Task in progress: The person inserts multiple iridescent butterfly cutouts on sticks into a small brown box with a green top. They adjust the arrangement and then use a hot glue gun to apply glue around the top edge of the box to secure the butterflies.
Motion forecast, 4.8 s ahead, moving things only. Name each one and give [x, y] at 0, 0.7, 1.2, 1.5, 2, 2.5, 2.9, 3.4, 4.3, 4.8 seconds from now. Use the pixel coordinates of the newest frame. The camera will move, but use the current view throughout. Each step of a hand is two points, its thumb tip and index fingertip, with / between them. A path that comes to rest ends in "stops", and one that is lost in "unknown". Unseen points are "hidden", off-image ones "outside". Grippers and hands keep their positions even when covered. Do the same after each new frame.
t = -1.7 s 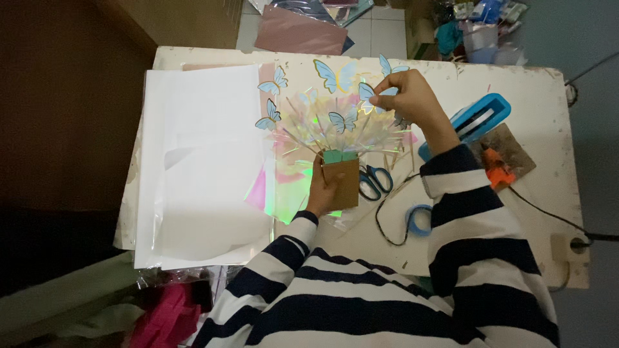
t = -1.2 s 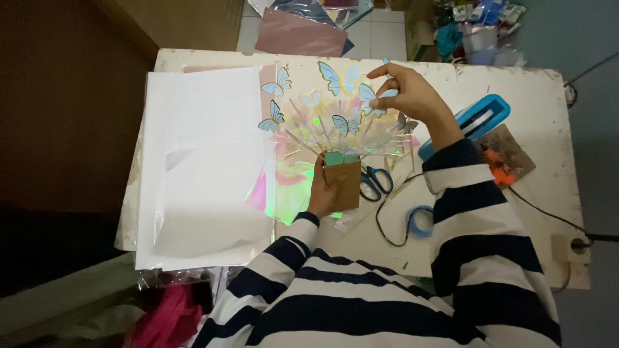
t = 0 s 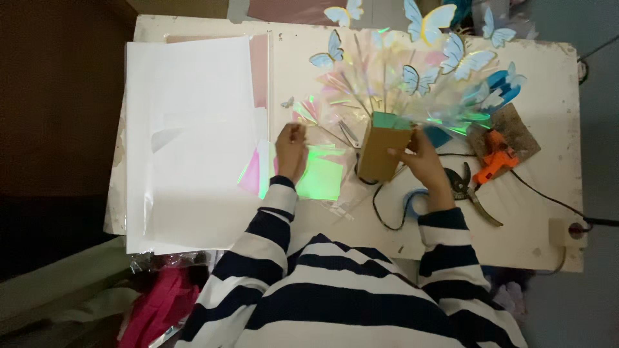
brown box with green top and butterfly arrangement: [384, 148] [384, 161] [366, 163] [363, 167] [362, 168] [359, 170] [358, 169] [362, 164] [379, 160] [377, 162]
small butterfly cutout on a stick: [302, 114] [294, 119] [306, 73] [305, 79] [305, 87] [305, 97] [307, 100] [317, 102] [348, 106] [346, 110]
left hand: [304, 128]/[305, 126] [306, 128]/[307, 129] [337, 124]/[332, 113] [340, 125]/[337, 119] [339, 130]/[338, 127] [343, 137]/[340, 140] [342, 135]/[339, 137] [353, 133]/[350, 135] [364, 141]/[361, 137] [339, 107]/[332, 116]
right hand: [383, 149]/[398, 130] [388, 162]/[398, 146] [368, 164]/[378, 142] [364, 166]/[374, 148] [360, 167]/[380, 143] [362, 170]/[374, 145] [361, 170]/[375, 143] [365, 162]/[375, 141] [383, 158]/[393, 138] [381, 164]/[390, 148]

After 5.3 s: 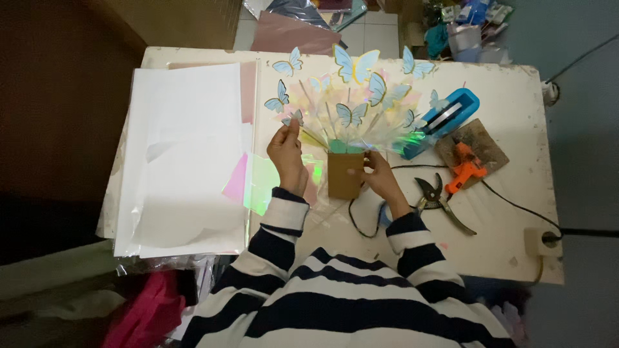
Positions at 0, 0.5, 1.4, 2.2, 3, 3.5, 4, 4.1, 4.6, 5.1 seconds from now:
brown box with green top and butterfly arrangement: [345, 171] [345, 171] [344, 171] [345, 172] [346, 199] [345, 211] [346, 210] [345, 210] [345, 211] [342, 198]
small butterfly cutout on a stick: [295, 122] [284, 178] stops
left hand: [295, 123]/[297, 129] [266, 114]/[262, 114] [283, 99]/[276, 115] [286, 74]/[271, 85] [303, 125]/[303, 122] [313, 116]/[301, 95] [332, 122]/[334, 114] [331, 121]/[334, 111] [328, 116]/[327, 110] [321, 89]/[314, 66]
right hand: [348, 171]/[359, 154] [347, 170]/[356, 151] [346, 169]/[355, 154] [348, 172]/[355, 158] [346, 199]/[350, 189] [351, 211]/[355, 185] [349, 211]/[352, 189] [349, 209]/[353, 183] [349, 211]/[352, 185] [339, 198]/[350, 183]

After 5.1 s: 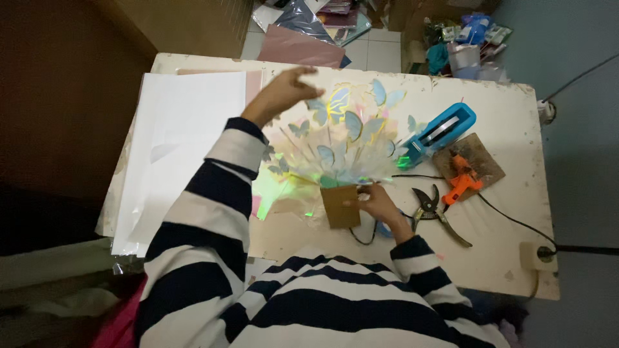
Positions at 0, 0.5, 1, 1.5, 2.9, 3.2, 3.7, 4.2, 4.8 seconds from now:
brown box with green top and butterfly arrangement: [340, 203] [341, 192] [336, 189] [335, 188] [339, 178] [351, 174] [356, 177] [352, 181] [349, 183]
orange hot glue gun: [462, 181] [462, 181] [462, 181] [462, 181] [462, 181] [462, 181] [468, 174] [482, 185] [510, 189]
left hand: [323, 94]/[317, 73] [300, 199]/[304, 204] [325, 172]/[311, 164] [332, 173]/[318, 162] [342, 176]/[324, 157] [361, 176]/[337, 154] [363, 177]/[341, 159] [357, 180]/[335, 165] [355, 180]/[331, 167]
right hand: [337, 203]/[349, 189] [344, 191]/[355, 170] [337, 186]/[349, 165] [336, 186]/[350, 164] [351, 184]/[358, 166] [374, 184]/[376, 169] [453, 182]/[460, 189] [459, 195]/[463, 192] [480, 193]/[501, 186]

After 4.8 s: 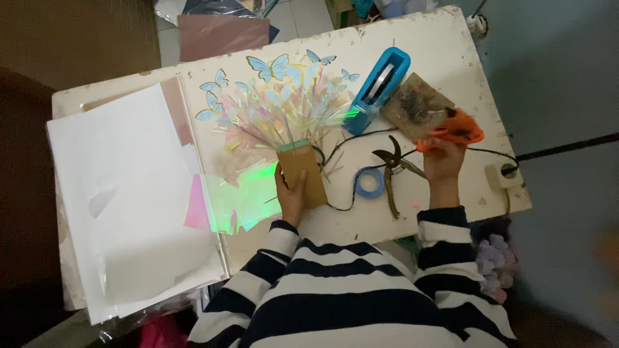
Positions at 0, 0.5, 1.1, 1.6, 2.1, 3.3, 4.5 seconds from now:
brown box with green top and butterfly arrangement: [302, 174] [300, 177] [300, 181] [310, 183] [312, 182] [289, 173] [297, 179]
orange hot glue gun: [455, 130] [441, 114] [434, 126] [434, 126] [434, 126] [422, 128] [340, 163]
metal pruning shears: [396, 163] [396, 163] [392, 169] [395, 175] [447, 182] [390, 183] [390, 183]
left hand: [306, 171]/[280, 163] [306, 170]/[286, 164] [307, 172]/[289, 169] [317, 175]/[298, 171] [318, 175]/[300, 170] [295, 165]/[273, 161] [306, 180]/[271, 166]
right hand: [430, 141]/[446, 128] [430, 119]/[436, 117] [386, 191]/[402, 157] [387, 190]/[405, 171] [432, 193]/[462, 188] [409, 135]/[426, 136] [340, 170]/[357, 175]

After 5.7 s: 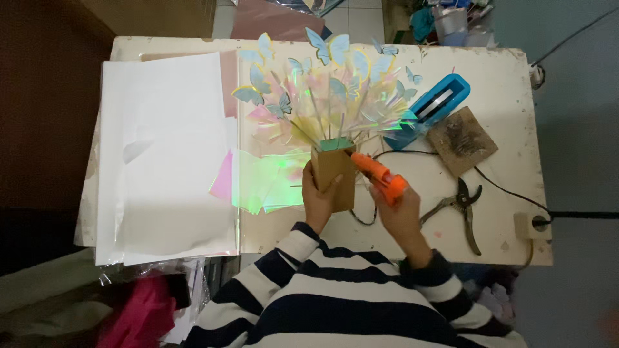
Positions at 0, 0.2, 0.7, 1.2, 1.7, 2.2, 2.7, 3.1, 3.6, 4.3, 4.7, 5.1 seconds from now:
orange hot glue gun: [380, 175] [371, 174] [376, 174] [368, 165] [389, 172] [389, 168] [387, 170] [372, 169] [365, 158] [360, 157] [357, 158] [382, 159]
left hand: [343, 173]/[315, 159] [347, 175]/[316, 161] [336, 171]/[306, 160] [347, 175]/[314, 164] [340, 176]/[310, 159] [343, 180]/[313, 161] [346, 179]/[316, 160] [344, 174]/[313, 157] [342, 172]/[312, 155] [341, 170]/[309, 155] [340, 171]/[309, 156] [330, 169]/[309, 158]
right hand: [373, 186]/[385, 191] [363, 183]/[376, 191] [369, 186]/[382, 195] [360, 173]/[371, 181] [387, 184]/[398, 188] [387, 176]/[397, 182] [382, 180]/[397, 184] [371, 182]/[380, 179] [362, 169]/[373, 170] [355, 169]/[372, 168] [353, 172]/[367, 166] [374, 161]/[372, 161]

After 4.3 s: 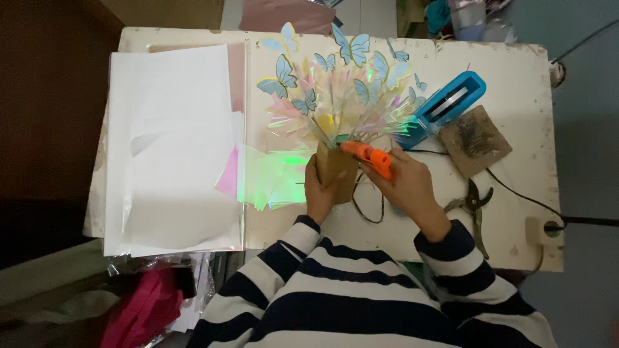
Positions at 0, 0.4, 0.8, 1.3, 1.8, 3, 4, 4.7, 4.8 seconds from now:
orange hot glue gun: [368, 157] [365, 158] [392, 159] [365, 179] [380, 165] [370, 171] [373, 163] [380, 158] [377, 160]
left hand: [349, 169]/[316, 153] [348, 170]/[316, 153] [338, 168]/[317, 156] [350, 171]/[311, 145] [353, 165]/[310, 143] [332, 154]/[328, 138] [340, 166]/[315, 145] stops
right hand: [363, 169]/[381, 168] [361, 172]/[376, 166] [383, 161]/[381, 161] [363, 188]/[365, 195] [376, 175]/[387, 169] [366, 183]/[368, 192] [369, 174]/[383, 168] [378, 172]/[390, 166] [374, 172]/[385, 165]

